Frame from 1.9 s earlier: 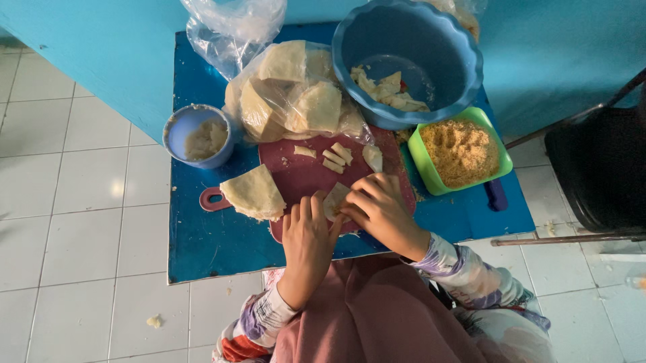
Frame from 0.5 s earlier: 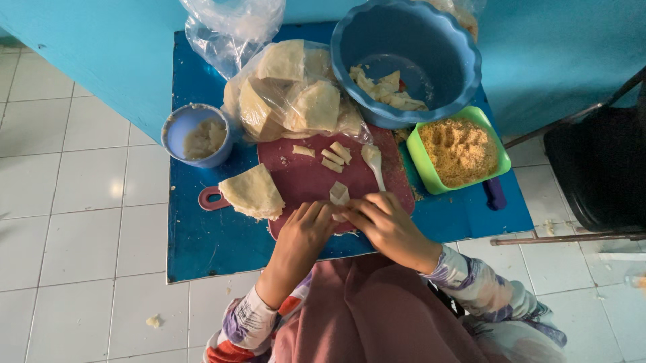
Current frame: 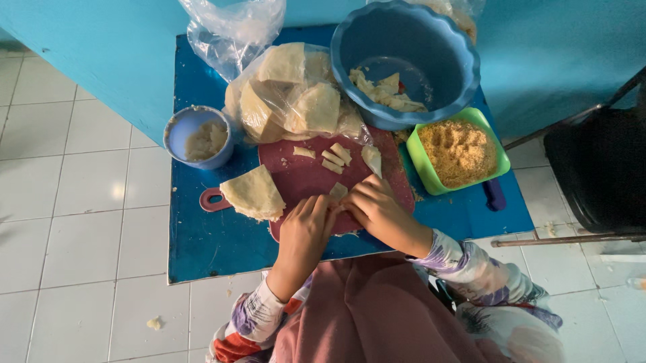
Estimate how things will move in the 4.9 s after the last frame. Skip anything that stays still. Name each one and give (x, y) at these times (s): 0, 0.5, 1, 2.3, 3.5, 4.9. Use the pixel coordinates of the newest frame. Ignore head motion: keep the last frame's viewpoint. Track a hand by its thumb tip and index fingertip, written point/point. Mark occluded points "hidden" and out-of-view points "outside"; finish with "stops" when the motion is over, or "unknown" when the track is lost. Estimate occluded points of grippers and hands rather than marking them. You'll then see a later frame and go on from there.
thin pastry wrapper: (338, 196) (339, 196) (339, 191) (333, 183) (344, 181) (317, 155)
thin pastry wrapper: hidden hidden hidden hidden (256, 188) (334, 194)
left hand: (337, 210)/(331, 204) (333, 216)/(336, 203) (333, 207)/(336, 194) (318, 202)/(317, 168) (266, 198)/(267, 193) (356, 206)/(349, 201)
right hand: (349, 210)/(344, 203) (348, 217)/(345, 206) (351, 208)/(348, 193) (354, 199)/(341, 175) (347, 188)/(345, 178) (381, 178)/(385, 157)

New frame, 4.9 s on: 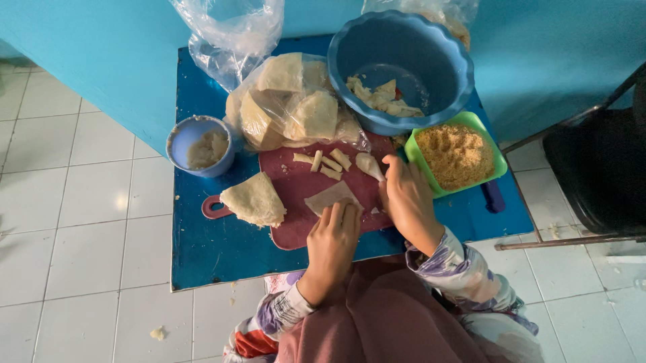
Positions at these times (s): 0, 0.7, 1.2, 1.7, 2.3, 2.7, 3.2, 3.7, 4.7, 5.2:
thin pastry wrapper: (334, 200) (340, 210) (343, 207) (342, 207) (346, 212) stops
white plastic spoon: (372, 168) (354, 189) (361, 178) (353, 182) (373, 173) stops
left hand: (357, 211)/(349, 206) (346, 229)/(342, 211) (344, 228)/(341, 211) (342, 228)/(341, 211) (326, 221)/(319, 207) (326, 218)/(316, 217) (328, 216)/(326, 214) stops
right hand: (381, 183)/(384, 162) (362, 201)/(347, 190) (377, 195)/(360, 177) (370, 200)/(356, 185) (396, 180)/(400, 175) (445, 154)/(448, 153) (443, 150)/(446, 155) (445, 154)/(448, 155) (440, 160)/(444, 148) (446, 156)/(449, 159)

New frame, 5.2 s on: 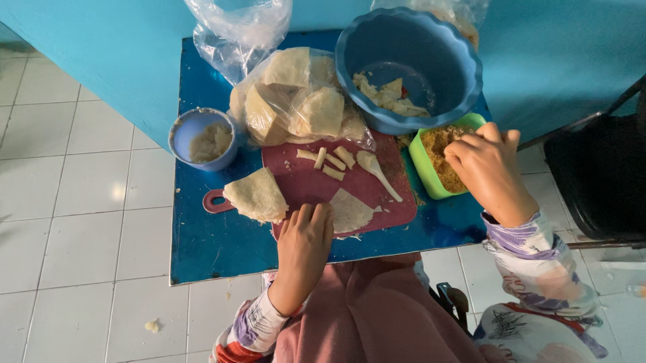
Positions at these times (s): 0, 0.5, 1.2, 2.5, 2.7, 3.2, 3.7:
left hand: (328, 217)/(326, 210) (330, 221)/(322, 206) (343, 225)/(322, 199) (344, 222)/(343, 216) (343, 220)/(337, 216) (343, 222)/(334, 212) (343, 240)/(342, 221)
right hand: (448, 157)/(451, 160) (388, 192)/(388, 186) (351, 219)/(349, 210) (360, 215)/(359, 199) (360, 216)/(356, 205) (358, 221)/(354, 216) (359, 229)/(349, 219)

